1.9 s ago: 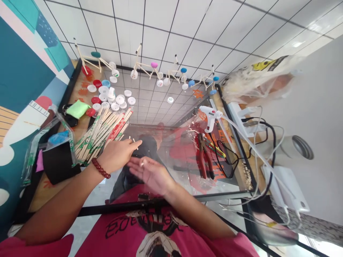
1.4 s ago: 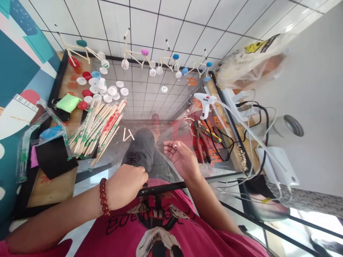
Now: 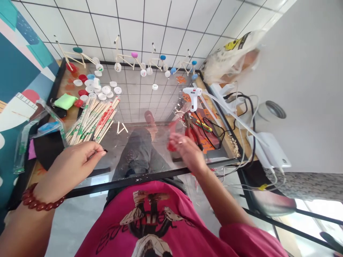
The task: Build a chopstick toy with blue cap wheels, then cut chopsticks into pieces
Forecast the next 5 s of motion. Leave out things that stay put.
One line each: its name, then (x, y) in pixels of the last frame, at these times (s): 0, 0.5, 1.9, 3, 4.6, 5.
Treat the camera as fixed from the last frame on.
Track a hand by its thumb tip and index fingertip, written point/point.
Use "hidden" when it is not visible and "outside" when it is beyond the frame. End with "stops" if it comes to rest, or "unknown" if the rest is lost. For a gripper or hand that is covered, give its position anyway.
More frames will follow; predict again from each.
short chopstick piece: (180, 141) hidden (155, 120) hidden hidden (138, 92)
small black strip: (106, 151) (126, 146) (114, 142) stops
left hand: (103, 151)/(99, 155) (124, 146)/(121, 151) (111, 116)/(110, 115) (99, 107)/(97, 110) (116, 114)/(117, 116) (130, 117)/(130, 124)
right hand: (172, 142)/(169, 144) (179, 127)/(175, 129) (156, 115)/(152, 121) (116, 95)/(116, 100) (161, 71)/(161, 71) (137, 82)/(137, 98)

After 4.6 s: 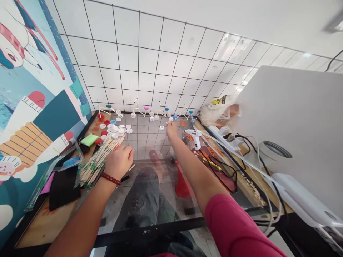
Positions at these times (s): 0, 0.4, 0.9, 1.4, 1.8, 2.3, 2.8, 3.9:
short chopstick piece: hidden (150, 134) (163, 149) (150, 160) (152, 154) (150, 156) (148, 158) (149, 164)
short chopstick piece: hidden hidden hidden hidden (141, 156) (144, 157) (145, 158) (146, 163)
left hand: (131, 151)/(131, 153) (144, 154)/(142, 160) (161, 172)/(161, 167) (149, 158)/(147, 159) (148, 159)/(146, 150) (149, 156)/(149, 153) (149, 157)/(149, 154) (154, 162)/(153, 161)
right hand: (167, 119)/(167, 119) (150, 127)/(149, 138) (163, 148)/(162, 154) (150, 161)/(149, 163) (155, 157)/(152, 158) (152, 158)/(151, 162) (151, 161)/(147, 162) (149, 169)/(146, 156)

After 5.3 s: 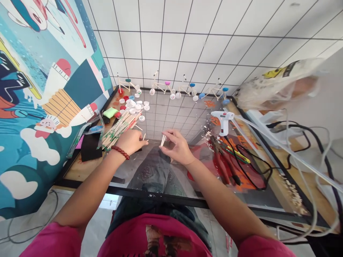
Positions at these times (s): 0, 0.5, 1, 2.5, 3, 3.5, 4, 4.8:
short chopstick piece: (164, 141) (165, 141) (169, 135) (165, 139) (162, 141) (163, 142) (167, 139) (165, 140)
short chopstick piece: (162, 140) (163, 140) (167, 134) (164, 138) (161, 141) (162, 142) (166, 138) (164, 139)
short chopstick piece: (139, 128) (139, 128) (139, 128) (162, 138) (160, 141) (161, 142) (165, 138) (162, 139)
short chopstick piece: (144, 137) (148, 140) (151, 143) hidden hidden hidden (153, 139) (162, 138)
left hand: (147, 142)/(141, 143) (150, 146)/(152, 145) (137, 130)/(141, 132) (166, 140)/(164, 144) (168, 140)/(163, 142) (170, 144)/(164, 146) (155, 141)/(151, 143) (169, 137)/(161, 140)
right hand: (162, 146)/(160, 133) (163, 145)/(160, 133) (164, 140)/(165, 128) (163, 145)/(161, 130) (159, 149)/(160, 131) (159, 149)/(159, 135) (162, 143)/(164, 130) (160, 146)/(162, 131)

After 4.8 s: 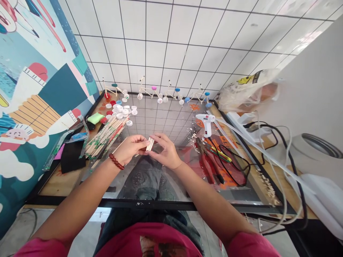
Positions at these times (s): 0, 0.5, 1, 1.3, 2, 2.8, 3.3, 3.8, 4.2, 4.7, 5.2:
short chopstick piece: (152, 145) (151, 145) (152, 147) (151, 148) (151, 148) (152, 145) (153, 146) (149, 145) (153, 138) (152, 140) (150, 143)
short chopstick piece: (151, 144) (150, 145) (151, 147) (150, 148) (149, 148) (151, 145) (150, 144) (151, 149) (152, 153) stops
short chopstick piece: (149, 144) (149, 144) (150, 146) (149, 147) (149, 148) (141, 138) (137, 143) stops
short chopstick piece: (148, 143) (148, 144) (149, 146) (148, 147) (147, 148) (143, 149) stops
left hand: (154, 142)/(147, 145) (156, 146)/(153, 149) (156, 145)/(154, 149) (155, 147)/(154, 149) (156, 148)/(155, 149) (143, 140)/(143, 141) (131, 132)/(131, 132) (112, 122)/(110, 117) (112, 124)/(112, 121) (149, 143)/(151, 138) (147, 142)/(148, 143)
right hand: (147, 151)/(148, 137) (148, 151)/(147, 137) (148, 153)/(147, 140) (148, 155)/(145, 140) (148, 155)/(146, 141) (148, 151)/(148, 137) (156, 142)/(155, 142) (152, 146)/(151, 147) (156, 140)/(153, 141) (154, 145)/(151, 146) (152, 144)/(149, 144)

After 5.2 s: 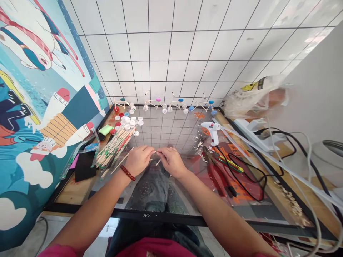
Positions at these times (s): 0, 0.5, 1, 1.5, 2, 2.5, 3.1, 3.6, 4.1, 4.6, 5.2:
red-handled pliers: (219, 174) (219, 174) (219, 174) (219, 174) (219, 174) (219, 174) (219, 174) (219, 172) (226, 171) (219, 171) (214, 171)
short chopstick piece: (158, 162) (158, 162) (158, 162) (158, 162) (158, 162) (158, 162) (163, 163) (165, 162) (158, 174) (146, 163) (154, 158)
left hand: (153, 151)/(154, 153) (153, 150)/(150, 157) (153, 152)/(155, 155) (153, 152)/(158, 151) (152, 152)/(155, 151) (142, 140)/(143, 139) (161, 162)/(160, 167) (167, 158)/(166, 159) (155, 172)/(158, 176) (142, 160)/(144, 162) (143, 159)/(145, 160)
right hand: (158, 153)/(155, 153) (157, 153)/(154, 152) (159, 153)/(157, 154) (162, 152)/(157, 149) (161, 152)/(161, 145) (165, 148)/(161, 148) (198, 165)/(200, 166) (222, 185)/(227, 191) (231, 179)/(235, 196) (219, 186)/(222, 193) (213, 185)/(220, 194)

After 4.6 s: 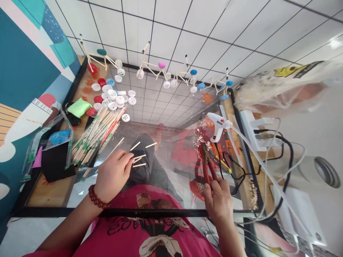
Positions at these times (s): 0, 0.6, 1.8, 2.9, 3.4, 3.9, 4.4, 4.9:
red-handled pliers: (208, 166) (204, 163) (203, 164) (204, 165) (204, 164) (235, 182) (194, 168) (181, 159)
short chopstick piece: (151, 145) (151, 145) (153, 143) (144, 149) (144, 149) hidden hidden hidden
short chopstick piece: (138, 160) (146, 151) (146, 151) (146, 151) (146, 151) (154, 159) (153, 160) (144, 154)
short chopstick piece: (135, 146) (135, 146) hidden (137, 145) (142, 145) stops
left hand: (133, 160)/(135, 160) (135, 159)/(137, 159) (148, 144)/(148, 147) (134, 153)/(136, 148) (143, 153)/(142, 150) (155, 155)/(153, 156) (158, 159)/(156, 157) (148, 152)/(150, 150)
right hand: (206, 184)/(206, 187) (201, 182)/(203, 187) (201, 181)/(203, 186) (200, 181)/(204, 187) (196, 180)/(203, 187) (245, 209)/(222, 192) (188, 189)/(181, 173) (177, 185)/(171, 160)

